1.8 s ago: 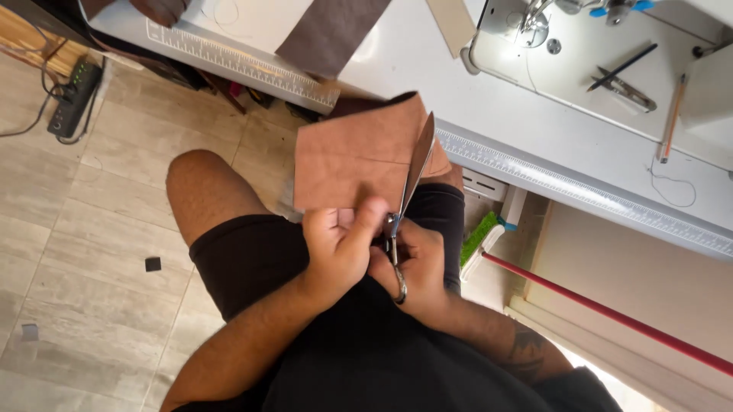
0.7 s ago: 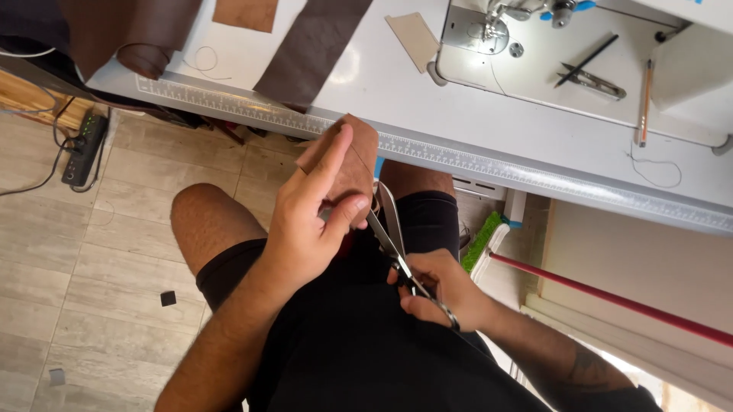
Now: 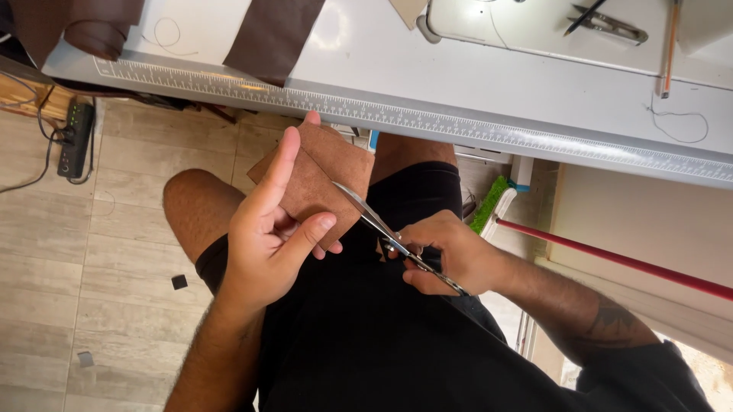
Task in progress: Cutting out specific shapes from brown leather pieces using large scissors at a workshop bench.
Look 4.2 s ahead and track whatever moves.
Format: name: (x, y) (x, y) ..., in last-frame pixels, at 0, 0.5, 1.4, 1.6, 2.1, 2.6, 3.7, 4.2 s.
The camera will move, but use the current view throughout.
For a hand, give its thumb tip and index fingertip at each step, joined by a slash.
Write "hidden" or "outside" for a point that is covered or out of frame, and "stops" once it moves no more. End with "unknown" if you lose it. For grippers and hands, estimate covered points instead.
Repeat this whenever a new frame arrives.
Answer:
large marked brown leather piece: (326, 177) (318, 187) (318, 187) (317, 187) (316, 188) (312, 190) (311, 199) (313, 196)
left hand: (332, 216)/(289, 134) (323, 216)/(279, 137) (327, 219)/(287, 141) (326, 222)/(288, 143) (327, 222)/(290, 146) (325, 217)/(284, 148) (324, 208)/(281, 153) (307, 208)/(239, 154)
right hand: (400, 272)/(388, 260) (394, 272)/(384, 258) (393, 268)/(382, 256) (397, 266)/(387, 258) (399, 265)/(390, 262) (396, 268)/(390, 265) (391, 264)/(383, 259) (384, 267)/(375, 260)

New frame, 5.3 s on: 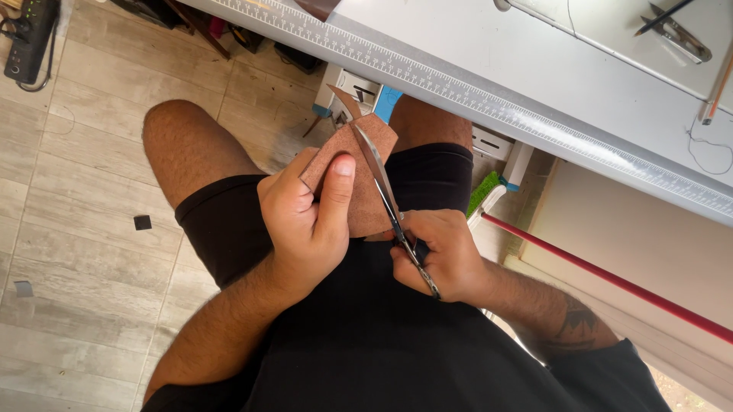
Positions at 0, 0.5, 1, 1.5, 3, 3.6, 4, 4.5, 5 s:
large metal scissors: (395, 223) (398, 220) (398, 219) (396, 223) (394, 212) (436, 201) (523, 203) (536, 219) (584, 145)
large marked brown leather piece: (364, 160) (372, 166) (373, 168) (373, 173) (364, 158) (364, 136) (403, 172) (470, 190) (452, 176)
small brown leather rectangle: hidden hidden hidden hidden hidden (408, 255) (539, 321) outside outside
left hand: (344, 153)/(337, 194) (354, 164)/(350, 195) (363, 161)/(360, 197) (353, 153)/(354, 186) (362, 174)/(390, 180) (388, 190)/(398, 214) (532, 223)/(543, 228) outside (428, 217)/(376, 103)
right hand: (386, 247)/(390, 241) (386, 244)/(395, 235) (391, 240)/(402, 241) (388, 246)/(397, 240) (397, 242)/(407, 244) (393, 230)/(400, 191) (495, 198)/(491, 209) (477, 242)/(490, 220) (494, 193)/(523, 146)

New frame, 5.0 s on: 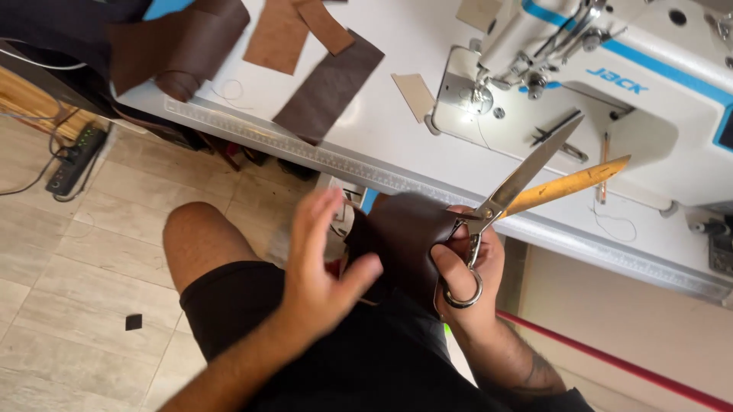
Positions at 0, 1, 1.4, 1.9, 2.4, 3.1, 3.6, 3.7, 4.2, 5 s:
large metal scissors: (486, 214) (428, 259) (476, 235) (432, 233) (446, 218) (458, 208) (469, 214) (472, 213) (404, 314) (385, 279)
large marked brown leather piece: (403, 240) (303, 238) (341, 245) (340, 257) (339, 278) (342, 249) (356, 246) (353, 246) (296, 205) (318, 213)
left hand: (383, 266)/(343, 191) (291, 270)/(264, 220) (258, 270)/(218, 228) (269, 318)/(279, 251) (299, 318)/(288, 210) (315, 297)/(334, 238) (329, 284)/(351, 244) (328, 276)/(349, 231) (287, 246)/(284, 179) (312, 256)/(317, 192)
right hand: (433, 251)/(449, 217) (395, 302)/(404, 250) (431, 269)/(440, 236) (399, 276)/(399, 244) (404, 254)/(416, 221) (412, 236)/(428, 211) (424, 240)/(439, 215) (427, 239)/(442, 211) (406, 347)/(392, 326) (380, 307)/(375, 292)

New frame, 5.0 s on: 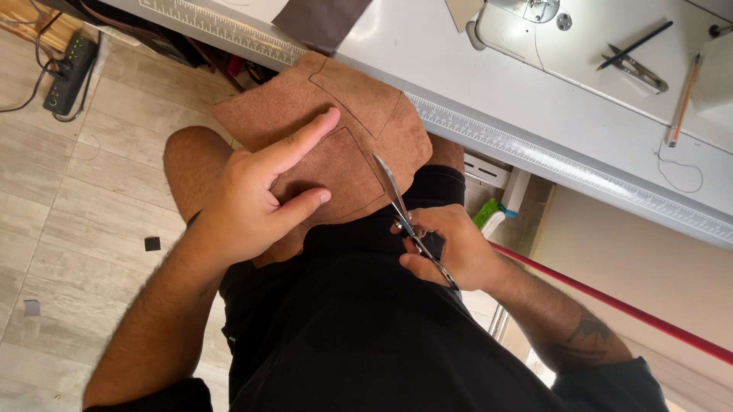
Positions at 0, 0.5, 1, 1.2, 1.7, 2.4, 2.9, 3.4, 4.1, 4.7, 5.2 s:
large metal scissors: (407, 223) (405, 232) (403, 233) (403, 233) (403, 233) (400, 232) stops
large marked brown leather piece: (332, 143) (328, 146) (335, 152) (340, 153) (337, 154) (345, 161) (341, 160) (342, 164) (345, 169) (349, 167) (352, 184)
left hand: (324, 194)/(332, 115) (318, 194)/(324, 115) (324, 204)/(334, 125) (326, 204)/(338, 127) (323, 203)/(333, 127) (331, 216)/(339, 129) (330, 213)/(334, 127) (336, 197)/(328, 129) (343, 205)/(327, 123) (344, 207)/(329, 126) (355, 221)/(337, 135)
right hand: (400, 253)/(394, 237) (408, 258)/(402, 252) (402, 262)/(394, 250) (400, 259)/(395, 247) (408, 258)/(400, 255) (399, 259)/(393, 248) (403, 257)/(397, 252) (396, 262)/(391, 255) (394, 259)/(408, 260) (390, 261)/(393, 258) (390, 261)/(398, 255)

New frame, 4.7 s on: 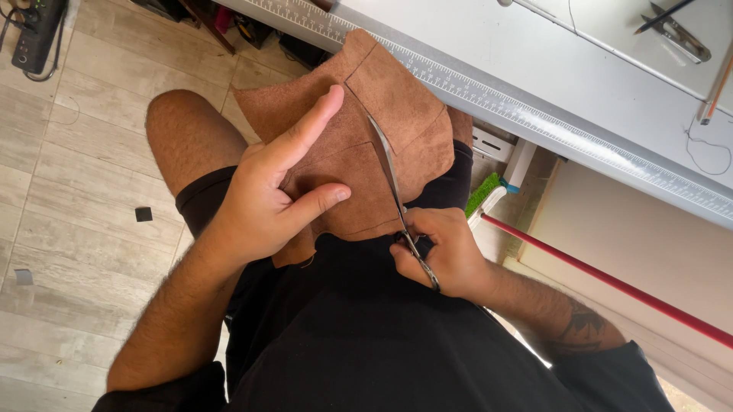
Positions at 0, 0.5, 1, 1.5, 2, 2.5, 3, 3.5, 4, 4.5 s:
large metal scissors: (403, 217) (405, 215) (405, 215) (404, 216) (416, 215) (392, 173) (400, 179) (418, 202) (420, 213) (427, 212)
large marked brown leather piece: (357, 143) (359, 163) (359, 162) (364, 161) (365, 152) (373, 87) (368, 92) (346, 82) (359, 112) (347, 119)
left hand: (351, 189)/(335, 94) (362, 203)/(344, 105) (360, 206)/(342, 110) (361, 208)/(342, 110) (331, 212)/(290, 69) (348, 194)/(316, 120) (350, 155)/(240, 70) (368, 143)/(304, 56) (376, 172)/(334, 70) (349, 169)/(300, 78)
right hand: (397, 245)/(400, 242) (398, 246)/(407, 240) (402, 246)/(404, 240) (403, 244)/(406, 240) (407, 232)/(420, 239) (362, 208)/(376, 220) (374, 216)/(377, 203) (398, 241)/(392, 221) (418, 248)/(422, 246) (418, 245)/(409, 225)

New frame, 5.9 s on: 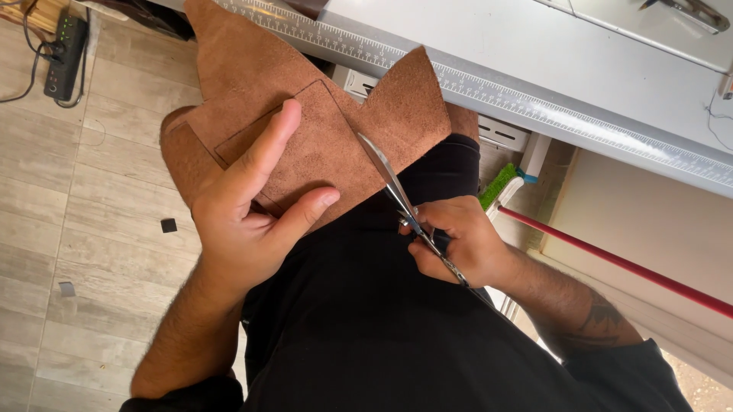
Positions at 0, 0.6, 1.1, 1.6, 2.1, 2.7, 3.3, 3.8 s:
large marked brown leather piece: (307, 132) (307, 137) (318, 144) (315, 147) stops
left hand: (336, 180)/(289, 115) (335, 190)/(286, 119) (347, 197)/(308, 127) (350, 205)/(310, 133) (348, 213)/(312, 141) (358, 214)/(329, 145) (357, 220)/(329, 148) (359, 217)/(334, 151)

